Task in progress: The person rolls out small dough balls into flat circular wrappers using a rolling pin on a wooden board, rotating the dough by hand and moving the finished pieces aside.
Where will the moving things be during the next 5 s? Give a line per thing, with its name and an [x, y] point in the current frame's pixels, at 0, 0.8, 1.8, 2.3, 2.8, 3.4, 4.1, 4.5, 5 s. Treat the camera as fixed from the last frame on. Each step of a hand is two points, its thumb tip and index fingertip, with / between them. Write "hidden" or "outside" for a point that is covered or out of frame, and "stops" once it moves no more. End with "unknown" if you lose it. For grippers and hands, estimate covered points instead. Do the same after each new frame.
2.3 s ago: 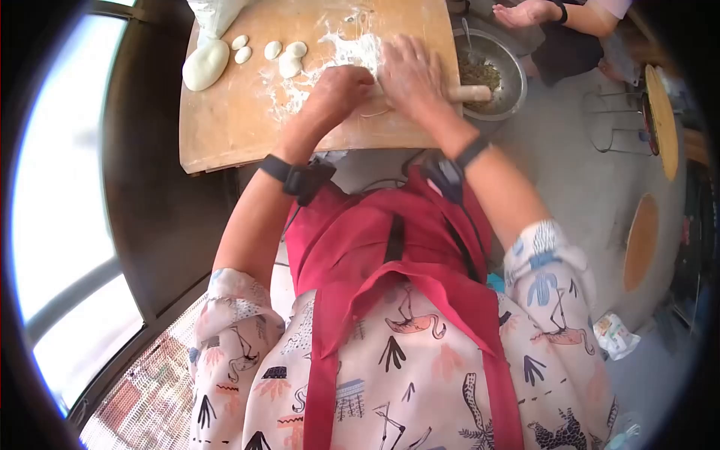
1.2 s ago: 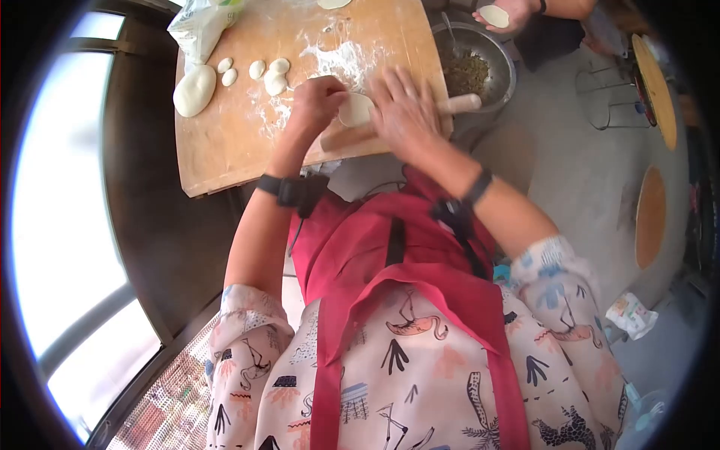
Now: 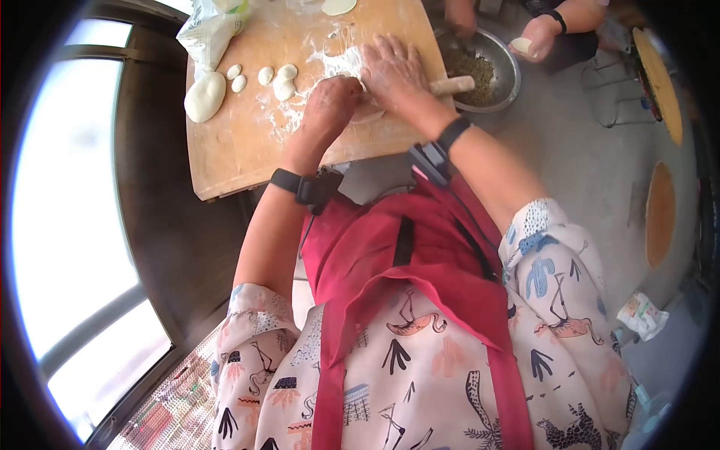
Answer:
wooden rolling pin: [403, 94] [403, 102] [400, 95] [398, 100] [398, 107] [401, 137] [394, 135] [400, 117] [399, 100]
round dough wrapper: [364, 108] [358, 111] [363, 111] [361, 115] [361, 114] [355, 114] [309, 23] stops
round dough wrapper: [287, 72] [287, 72] [287, 72] [287, 72] [287, 72] [287, 72] [287, 72] [351, 107] [355, 103]
left hand: [358, 94]/[358, 86] [351, 102]/[351, 92] [357, 96]/[356, 88] [359, 94]/[356, 85] [355, 96]/[352, 87] [340, 107]/[341, 104] [284, 69]/[277, 71] [346, 98]/[348, 93] [348, 98]/[351, 94]
right hand: [366, 70]/[369, 46] [367, 87]/[372, 62] [363, 70]/[367, 47] [363, 76]/[367, 50] [363, 84]/[367, 59] [378, 128]/[379, 97] [388, 152]/[380, 121] [377, 116]/[378, 92] [371, 82]/[371, 62]

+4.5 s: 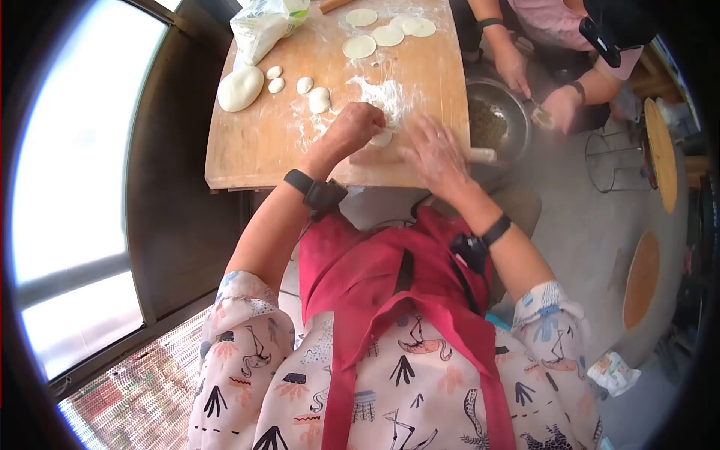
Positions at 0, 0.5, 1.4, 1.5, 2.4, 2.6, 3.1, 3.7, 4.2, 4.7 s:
wooden rolling pin: [423, 155] [425, 140] [423, 136] [423, 143] [419, 159] [421, 141] [420, 136] [417, 163] [418, 168] [417, 161]
left hand: [378, 127]/[381, 123] [380, 127]/[382, 124] [380, 128]/[378, 123] [380, 130]/[379, 128] [373, 132]/[374, 127] [374, 134]/[375, 129] [382, 128]/[382, 123] [370, 130]/[371, 128] [366, 138]/[369, 135] [369, 140]/[371, 139]
right hand: [404, 150]/[408, 128] [405, 118]/[408, 100] [398, 106]/[405, 86] [400, 120]/[405, 98] [400, 144]/[405, 120] [395, 121]/[401, 98] [393, 106]/[399, 83] [397, 144]/[404, 119] [398, 162]/[403, 136] [396, 149]/[402, 124]

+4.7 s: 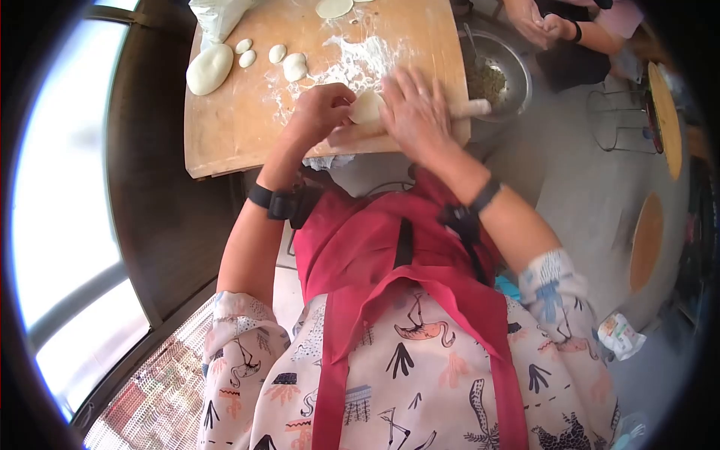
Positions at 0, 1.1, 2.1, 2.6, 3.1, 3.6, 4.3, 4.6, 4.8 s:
wooden rolling pin: [409, 123] [411, 94] [407, 109] [406, 123] [406, 131] [403, 131] [420, 119] [419, 101] [416, 92]
round dough wrapper: [366, 108] [367, 106] [361, 102] [360, 106] [358, 106] [366, 41] [370, 1] stops
round dough wrapper: [294, 70] [294, 70] [294, 70] [294, 70] [294, 70] [314, 65] [344, 59] [356, 97] [355, 95]
left hand: [353, 104]/[356, 101] [367, 87]/[367, 79] [356, 90]/[354, 82] [348, 89]/[350, 91] [342, 95]/[343, 92] [330, 37]/[333, 38] [336, 57]/[331, 54] [353, 96]/[352, 90] [353, 87]/[357, 82]
right hand: [385, 110]/[389, 82] [373, 63]/[380, 39] [376, 95]/[382, 67] [382, 110]/[388, 80] [384, 118]/[388, 89] [390, 141]/[393, 99] [413, 131]/[408, 112] [391, 94]/[393, 68] [392, 64]/[394, 40]

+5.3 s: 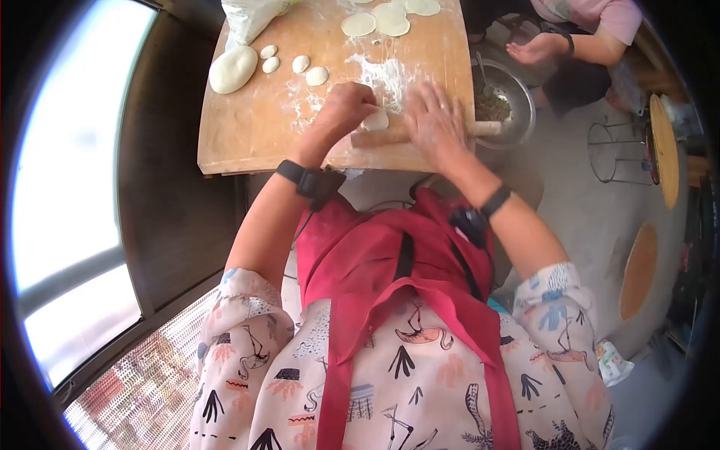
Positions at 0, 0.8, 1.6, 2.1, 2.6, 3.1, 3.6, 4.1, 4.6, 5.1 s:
wooden rolling pin: [426, 133] [425, 128] [427, 113] [425, 130] [425, 142] [426, 145] [423, 139] [426, 121] [425, 116] [425, 111]
right hand: [410, 114]/[414, 90] [404, 105]/[410, 82] [399, 87]/[406, 65] [399, 107]/[407, 84] [403, 129]/[411, 102] [402, 135]/[409, 107] [399, 122]/[405, 99] [392, 104]/[399, 81] [390, 91]/[400, 67] [388, 81]/[397, 59]

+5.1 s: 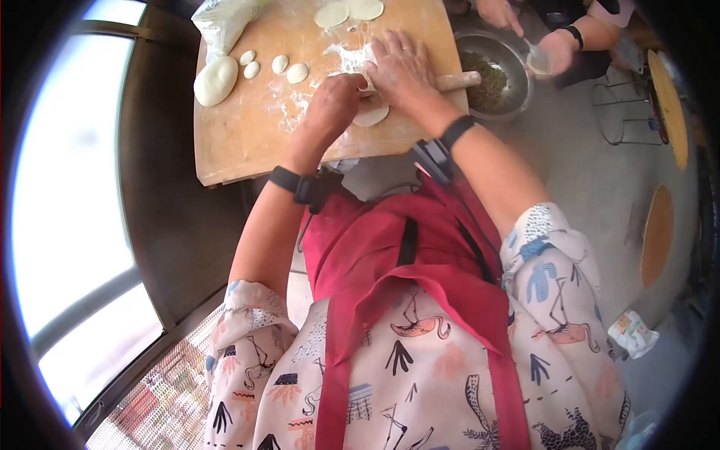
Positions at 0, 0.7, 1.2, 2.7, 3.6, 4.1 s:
wooden rolling pin: [411, 90] [412, 127] [412, 130] [408, 118] [415, 121] [421, 104]
round dough wrapper: [369, 109] [365, 108] [362, 109] [362, 109] [350, 16] [350, 16]
round dough wrapper: [296, 73] [296, 73] [296, 73] [296, 73] [357, 62] [377, 101]
left hand: [360, 91]/[363, 84] [351, 95]/[352, 92] [348, 99]/[348, 98] [353, 106]/[352, 101] [354, 59]/[352, 53] [374, 97]/[373, 89]
right hand: [367, 66]/[373, 41] [388, 118]/[393, 88] [387, 118]/[392, 91] [384, 101]/[389, 74] [410, 133]/[408, 113] [399, 83]/[401, 60]

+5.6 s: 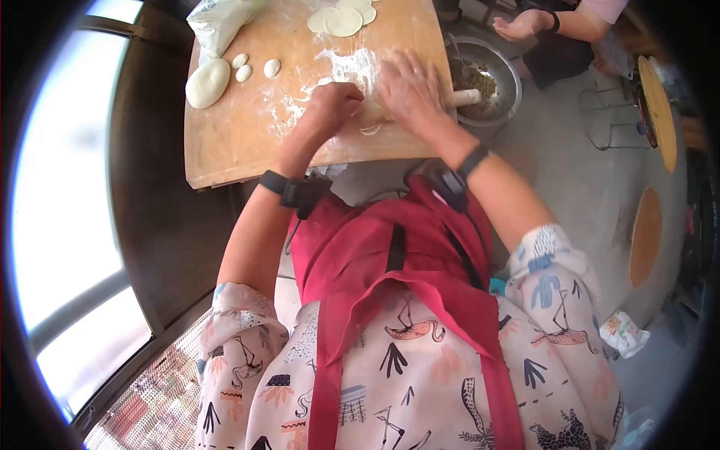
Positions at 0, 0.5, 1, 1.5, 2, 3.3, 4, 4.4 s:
wooden rolling pin: [408, 106] [406, 98] [405, 104] [405, 124] [408, 134] [406, 134] [402, 97] [403, 99]
right hand: [380, 88]/[385, 65] [374, 71]/[380, 49] [377, 82]/[381, 58] [381, 107]/[385, 83] [387, 126]/[391, 99] [385, 122]/[387, 96] [368, 70]/[374, 48] [369, 77]/[375, 54]

